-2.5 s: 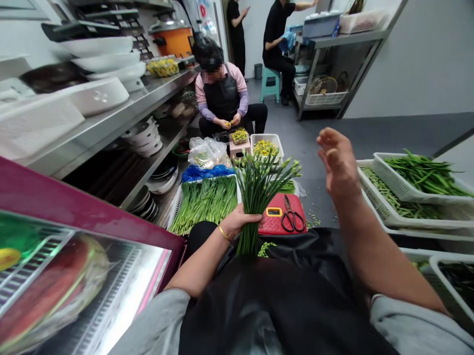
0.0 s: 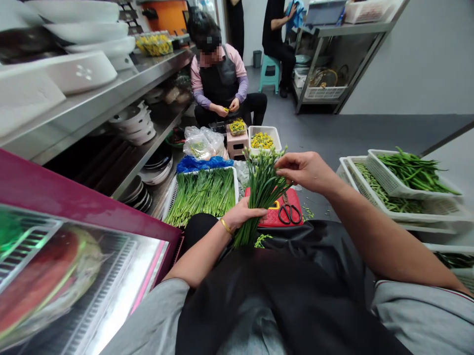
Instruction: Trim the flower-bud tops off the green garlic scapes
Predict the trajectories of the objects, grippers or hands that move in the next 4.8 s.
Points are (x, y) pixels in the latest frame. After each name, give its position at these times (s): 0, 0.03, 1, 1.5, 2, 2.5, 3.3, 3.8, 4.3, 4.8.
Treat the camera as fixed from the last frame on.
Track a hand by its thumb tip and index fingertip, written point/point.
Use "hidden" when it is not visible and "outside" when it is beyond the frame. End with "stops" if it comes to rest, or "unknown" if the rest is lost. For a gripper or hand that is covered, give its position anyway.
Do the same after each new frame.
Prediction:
left hand: (270, 212)/(266, 211) (270, 212)/(267, 211) (270, 211)/(265, 209) (273, 211)/(266, 208) (264, 200)/(262, 212) (267, 204)/(262, 212) (271, 210)/(261, 214) (273, 213)/(263, 217) stops
right hand: (276, 172)/(275, 172) (277, 170)/(276, 169) (289, 161)/(282, 159) (277, 174)/(275, 175) (273, 183)/(271, 180) (269, 186)/(275, 185) (283, 175)/(282, 178) (276, 182)/(276, 184) (293, 164)/(291, 157) (269, 183)/(275, 185)

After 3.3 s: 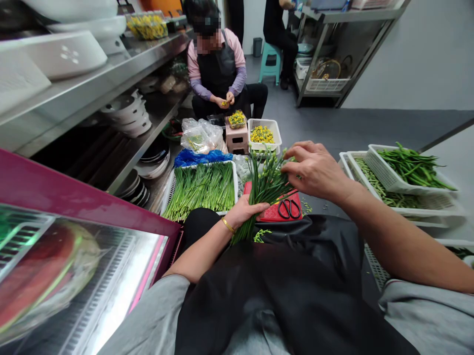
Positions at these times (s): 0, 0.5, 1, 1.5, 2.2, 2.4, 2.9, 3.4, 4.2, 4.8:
left hand: (274, 205)/(263, 210) (276, 208)/(265, 213) (274, 206)/(264, 210) (277, 207)/(266, 208) (278, 210)/(269, 210) (278, 210)/(271, 209) (276, 209)/(273, 204) (276, 211)/(273, 205) (276, 211)/(274, 200) (275, 210)/(274, 199)
right hand: (286, 170)/(284, 173) (278, 177)/(278, 179) (298, 158)/(296, 151) (271, 178)/(277, 180) (289, 159)/(293, 162) (295, 158)/(298, 152) (275, 178)/(273, 180) (296, 164)/(295, 159) (275, 183)/(280, 180) (293, 156)/(298, 157)

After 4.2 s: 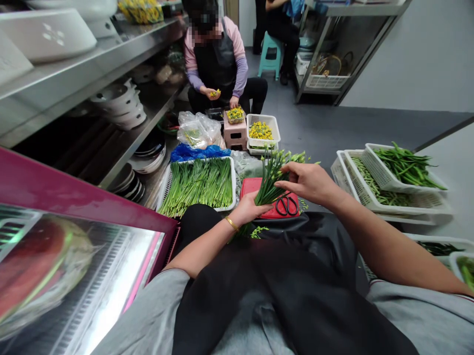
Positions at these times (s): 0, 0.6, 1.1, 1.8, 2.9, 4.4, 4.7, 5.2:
bunch of green garlic scapes: (267, 190) (267, 189) (266, 190) (267, 193) (269, 188) (264, 182) (262, 178) (266, 183)
left hand: (276, 208)/(274, 197) (275, 207)/(274, 196) (273, 206)/(272, 196) (271, 209)/(274, 195) (276, 207)/(271, 202) (271, 195)/(277, 185) (282, 183)/(275, 183) (282, 193)/(287, 178)
right hand: (276, 180)/(280, 177) (295, 152)/(300, 154) (285, 163)/(287, 166) (276, 179)/(278, 176) (311, 156)/(316, 157) (250, 167)/(256, 170) (294, 117)/(263, 126) (285, 75)/(259, 115)

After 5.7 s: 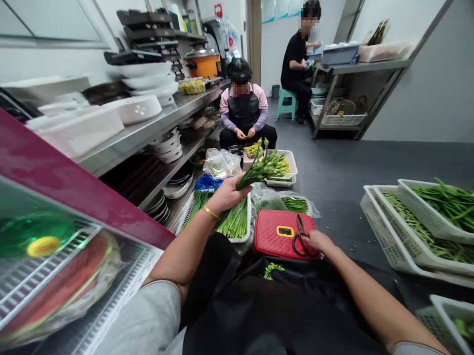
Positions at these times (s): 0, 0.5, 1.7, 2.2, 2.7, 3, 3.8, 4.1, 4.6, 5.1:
bunch of green garlic scapes: (246, 179) (252, 241) (268, 239) (276, 240) (281, 244) (281, 248) (288, 255) (288, 263) (264, 242) (259, 235)
black scissors: (302, 238) (302, 234) (319, 262) (322, 258) (321, 261) (320, 263) (330, 273) (324, 265) (307, 242) (325, 231)
left hand: (257, 192)/(251, 189) (265, 247)/(264, 247) (280, 227)/(288, 243) (290, 241)/(287, 251) (295, 250)/(289, 256) (296, 255)/(292, 263) (303, 264)/(292, 270) (302, 276)/(291, 275) (284, 240)/(281, 245) (282, 235)/(273, 238)
right hand: (299, 235)/(306, 240) (300, 242)/(307, 240) (319, 271)/(319, 273) (313, 262)/(316, 269) unknown

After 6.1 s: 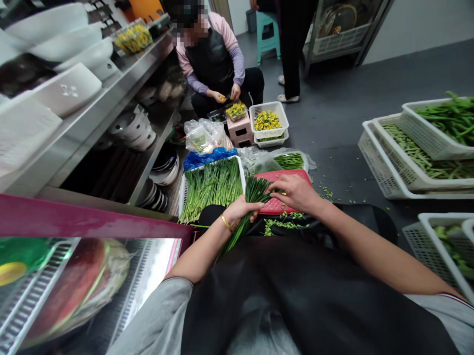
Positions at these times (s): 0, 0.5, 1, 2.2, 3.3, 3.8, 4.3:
bunch of green garlic scapes: (247, 207) (247, 207) (248, 208) (257, 205) (230, 204) (232, 207) (231, 208)
left hand: (268, 206)/(258, 209) (265, 202)/(256, 208) (266, 206)/(257, 209) (271, 211)/(266, 207) (245, 199)/(253, 175) (248, 197)/(257, 172) (250, 201)/(261, 178)
right hand: (269, 193)/(268, 192) (271, 192)/(270, 193) (278, 185)/(274, 185) (261, 204)/(269, 207) (281, 195)/(280, 199) (323, 170)/(310, 186) (274, 200)/(275, 192)

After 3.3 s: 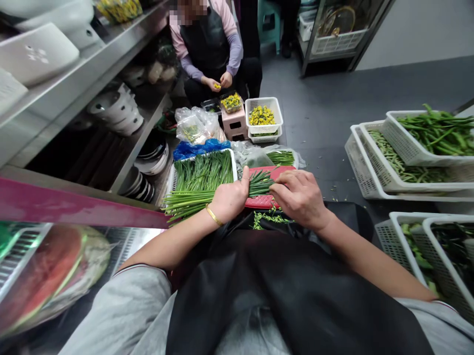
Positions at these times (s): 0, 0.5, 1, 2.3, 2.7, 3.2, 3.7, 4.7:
bunch of green garlic scapes: (222, 195) (224, 198) (223, 199) (228, 194) (236, 194) (234, 174) (247, 175) (250, 165)
left hand: (238, 191)/(246, 168) (240, 190)/(251, 165) (243, 193)/(255, 171) (240, 194)/(251, 173) (244, 194)/(252, 185) (240, 144)/(242, 144) (253, 132)/(249, 138) (261, 175)/(259, 172)
right hand: (274, 188)/(272, 192) (316, 164)/(302, 179) (266, 193)/(267, 185) (325, 165)/(305, 161) (306, 168)/(293, 183) (259, 194)/(255, 166) (238, 198)/(241, 186) (250, 197)/(248, 186)

